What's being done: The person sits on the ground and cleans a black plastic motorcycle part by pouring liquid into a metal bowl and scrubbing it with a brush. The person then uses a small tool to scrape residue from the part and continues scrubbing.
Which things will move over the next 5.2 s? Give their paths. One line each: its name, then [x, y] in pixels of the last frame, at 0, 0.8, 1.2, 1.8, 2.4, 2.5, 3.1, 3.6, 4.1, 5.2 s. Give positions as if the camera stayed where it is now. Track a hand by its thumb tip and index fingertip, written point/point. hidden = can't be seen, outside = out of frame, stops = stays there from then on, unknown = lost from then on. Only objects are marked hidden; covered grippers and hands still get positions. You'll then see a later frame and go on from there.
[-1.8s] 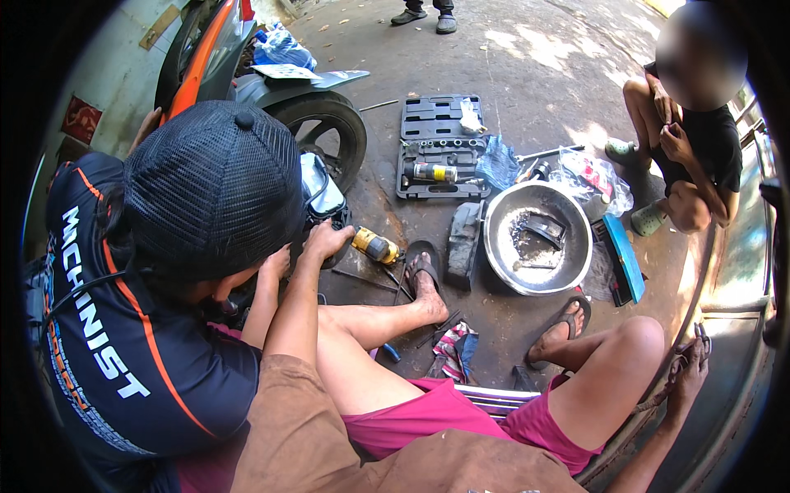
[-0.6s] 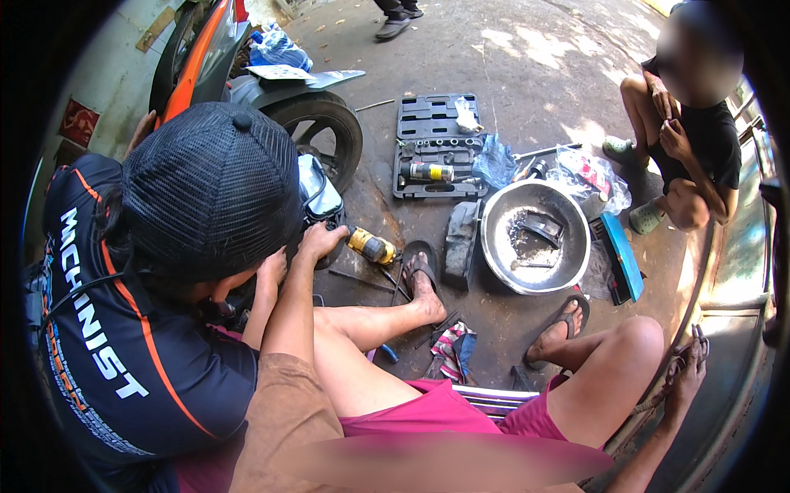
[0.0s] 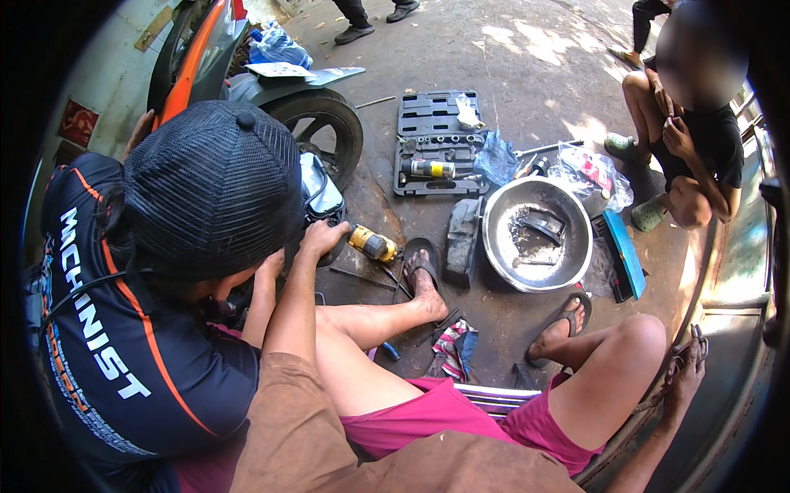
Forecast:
curved black plastic cover: [331, 238] [331, 238] [332, 246] [331, 257] [277, 270] [271, 269] [256, 275] [256, 274] [256, 272] [626, 199]
air blow gun with hose: [689, 351] [690, 353] [690, 353] [692, 350] [676, 346] [676, 342] [681, 346] [683, 355] [684, 358] [740, 253]
left hand: [347, 225]/[324, 224] [349, 221]/[326, 226] [348, 224]/[323, 227] [346, 240]/[323, 230] [287, 268]/[261, 259] [283, 273]/[253, 261] [272, 280]/[244, 269] [273, 278]/[246, 267] [275, 275]/[247, 263] [629, 237]/[601, 181]
right hand: [695, 341]/[691, 332] [696, 343]/[692, 335] [700, 342]/[688, 343] [696, 343]/[694, 331] [686, 337]/[678, 330] [683, 334]/[678, 324] [687, 339]/[687, 323] [693, 348]/[686, 346] [689, 352]/[688, 340] [742, 248]/[738, 237]

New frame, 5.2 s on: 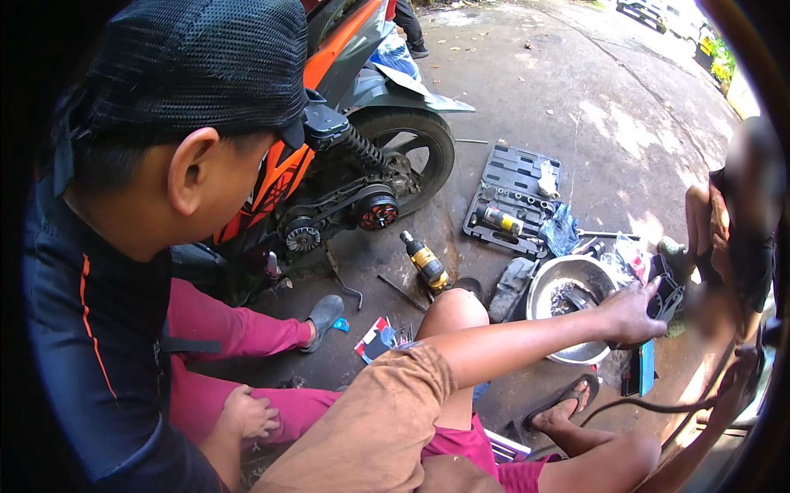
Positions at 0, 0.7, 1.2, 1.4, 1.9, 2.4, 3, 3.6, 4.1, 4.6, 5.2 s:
curved black plastic cover: [663, 296] [628, 259] [622, 284] [620, 281] [621, 288] [618, 292] [638, 317] [615, 280] [535, 219] [511, 194] [510, 191]
air blow gun with hose: [744, 367] [658, 343] [632, 354] [635, 348] [661, 338] [648, 339] [675, 331] [624, 352] [720, 344] [676, 373] [662, 333]
left hand: [656, 328]/[647, 275] [639, 272]/[613, 246] [625, 252]/[633, 270] [618, 239]/[636, 262] [608, 249]/[632, 280] [604, 253]/[626, 287] [601, 352]/[630, 294] [608, 310]/[607, 258] [536, 255]/[525, 202] [509, 218]/[510, 179] [643, 275]/[644, 277]
right hand: [747, 363]/[747, 353] [652, 338]/[656, 317] [629, 349]/[636, 326] [621, 348]/[628, 328] [660, 334]/[661, 324] [653, 334]/[651, 329] [672, 332]/[670, 323] [625, 346]/[626, 335] [714, 341]/[718, 331] [675, 380]/[676, 378] [652, 344]/[661, 341]

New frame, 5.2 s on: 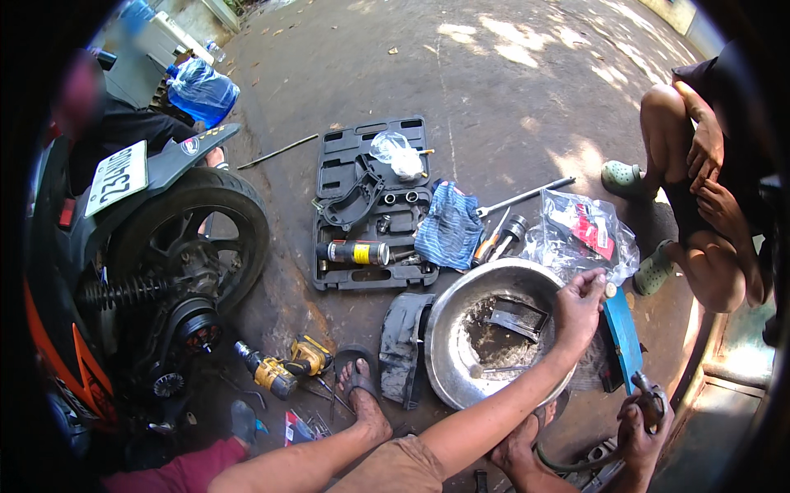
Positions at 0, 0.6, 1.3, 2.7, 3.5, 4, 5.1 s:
air blow gun with hose: [648, 397] [670, 414] [668, 416] [651, 388] stops
black plastic air filter housing: [404, 346] [404, 346] [404, 346] [458, 288] [501, 281] [503, 306] [497, 336]
clear plastic bottle: [601, 287] [601, 287] [601, 287] [595, 291] [573, 395] [570, 405] [621, 375]
left hand: [604, 274]/[605, 271] [645, 324]/[643, 328] [472, 355]/[454, 330] [455, 335]/[439, 278] [512, 345]/[469, 257] [516, 358]/[474, 276] [506, 368]/[482, 302]
right hand: [632, 410]/[647, 383] [657, 423]/[664, 403] [679, 403]/[678, 395] [572, 294]/[590, 273] [542, 373]/[544, 359] [541, 387]/[546, 365] [581, 356]/[585, 315]

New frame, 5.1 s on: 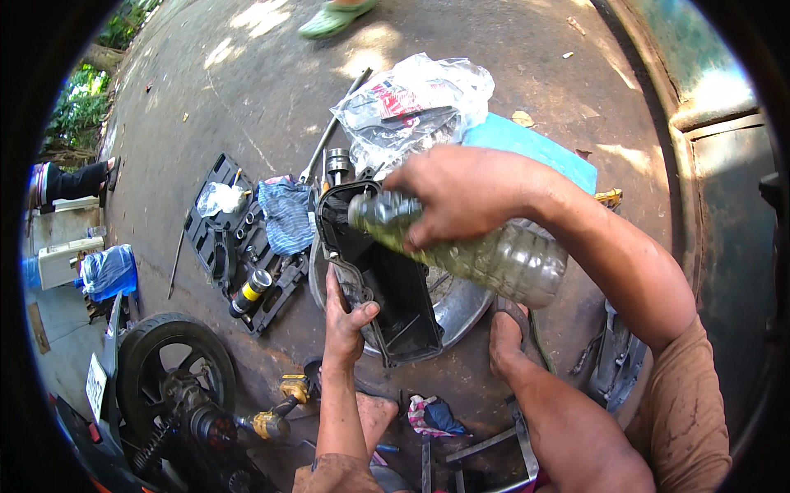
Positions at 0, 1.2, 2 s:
black plastic air filter housing: [377, 274] [351, 245] [367, 252]
clear plastic bottle: [459, 246] [500, 336] [487, 315]
left hand: [376, 309]/[336, 257] [348, 276]/[316, 236] [354, 295]/[353, 243]
right hand: [419, 249]/[401, 198] [469, 337]/[458, 306] [456, 308]/[455, 283]

